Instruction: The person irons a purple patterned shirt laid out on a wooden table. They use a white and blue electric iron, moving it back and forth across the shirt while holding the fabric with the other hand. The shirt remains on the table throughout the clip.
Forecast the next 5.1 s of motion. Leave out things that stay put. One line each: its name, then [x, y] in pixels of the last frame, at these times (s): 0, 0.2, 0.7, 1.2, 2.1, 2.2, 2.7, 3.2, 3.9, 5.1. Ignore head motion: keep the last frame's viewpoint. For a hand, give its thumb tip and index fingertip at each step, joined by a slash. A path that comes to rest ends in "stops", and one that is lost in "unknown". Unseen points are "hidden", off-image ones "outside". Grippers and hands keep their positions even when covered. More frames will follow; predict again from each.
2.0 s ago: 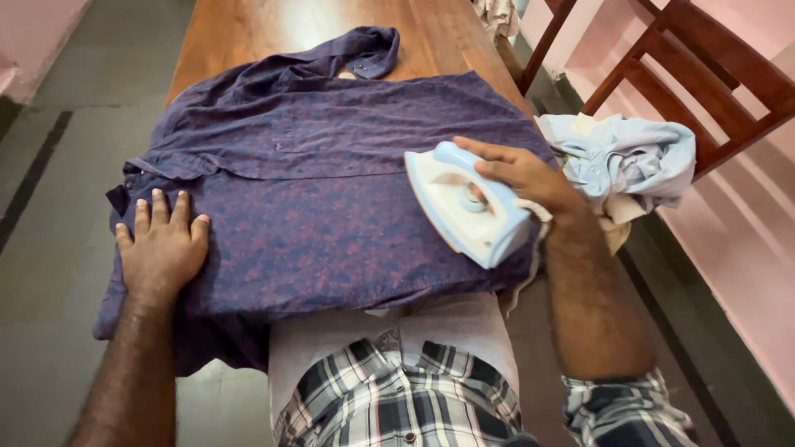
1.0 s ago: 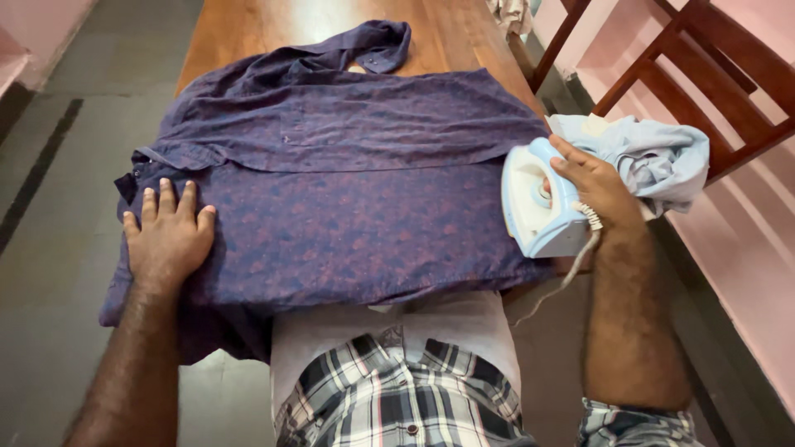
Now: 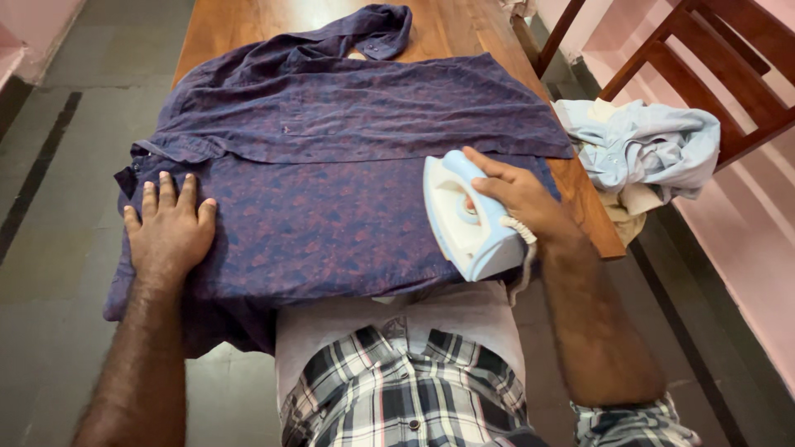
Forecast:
white and blue electric iron: [472, 215] [499, 217] [527, 210] [408, 223] [342, 220] [348, 222] [329, 208] [341, 212] [351, 203] [414, 208]
right hand: [476, 183]/[465, 154] [509, 187]/[498, 158] [539, 179]/[528, 151] [414, 219]/[380, 163] [372, 236]/[359, 188] [382, 242]/[368, 195] [349, 232]/[335, 177] [366, 232]/[352, 182] [372, 222]/[363, 171] [438, 228]/[437, 179]

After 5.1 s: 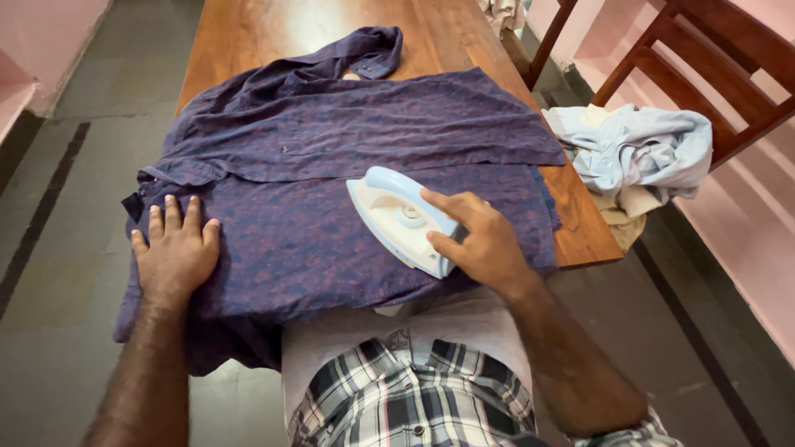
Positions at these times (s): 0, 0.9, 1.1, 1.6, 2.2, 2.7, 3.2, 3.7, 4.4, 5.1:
white and blue electric iron: [405, 220] [423, 218] [442, 224] [440, 209] [462, 212] [467, 209] [479, 206] [479, 208] [366, 227] [389, 227]
left hand: [215, 225]/[192, 198] [329, 235]/[313, 200] [328, 235]/[313, 200] [328, 235]/[313, 200] [328, 235]/[313, 200] [327, 234]/[313, 199] [327, 235]/[313, 200] [327, 234]/[313, 200] [284, 220]/[256, 180] [264, 232]/[239, 201]
right hand: [429, 239]/[426, 191] [445, 237]/[443, 192] [466, 246]/[466, 198] [459, 228]/[460, 181] [478, 230]/[485, 185] [484, 229]/[490, 183] [495, 224]/[502, 180] [488, 232]/[506, 183] [380, 253]/[379, 201] [405, 252]/[407, 199]

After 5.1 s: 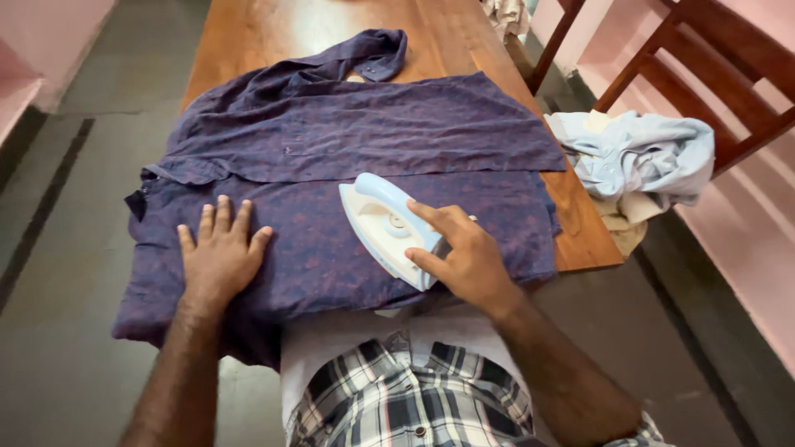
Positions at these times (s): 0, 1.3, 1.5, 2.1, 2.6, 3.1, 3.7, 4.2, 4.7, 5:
white and blue electric iron: [394, 230] [344, 230] [337, 228] [331, 233] [326, 233] [316, 230] [317, 234] [310, 228] [315, 238] [301, 233]
left hand: [269, 231]/[245, 200] [237, 226]/[212, 197] [234, 226]/[208, 197] stops
right hand: [409, 255]/[412, 203] [337, 216]/[311, 170] [332, 215]/[299, 169] [325, 220]/[291, 177] [348, 250]/[307, 197] [332, 249]/[297, 188] [333, 256]/[293, 189] [291, 220]/[257, 170] [295, 224]/[257, 179] [270, 222]/[237, 176]

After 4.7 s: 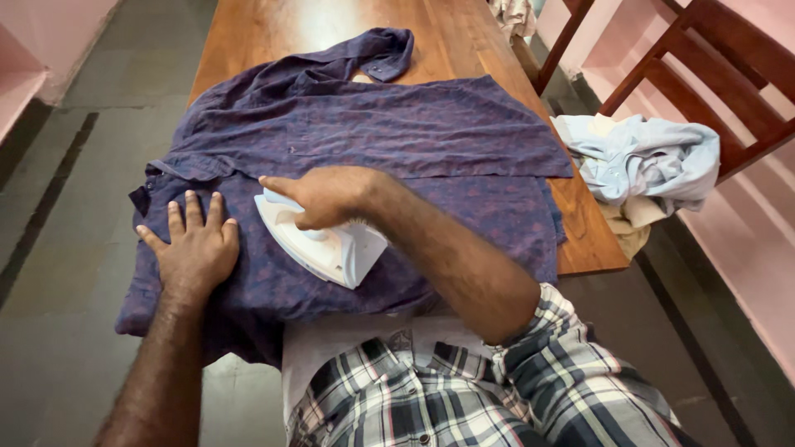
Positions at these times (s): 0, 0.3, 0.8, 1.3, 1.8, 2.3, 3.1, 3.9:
white and blue electric iron: [320, 237] [306, 231] [307, 235] [304, 240] [301, 236] [356, 213] [388, 197] [389, 195]
left hand: [231, 225]/[212, 193] [233, 223]/[212, 196] [223, 218]/[193, 191] [219, 216]/[193, 190] [214, 215]/[184, 187] [220, 215]/[191, 189] stops
right hand: [301, 223]/[264, 177] [275, 220]/[244, 174] [272, 222]/[247, 176] [267, 227]/[241, 193] [250, 208]/[264, 203] [324, 198]/[309, 189] [367, 180]/[365, 178] [363, 172]/[385, 183]

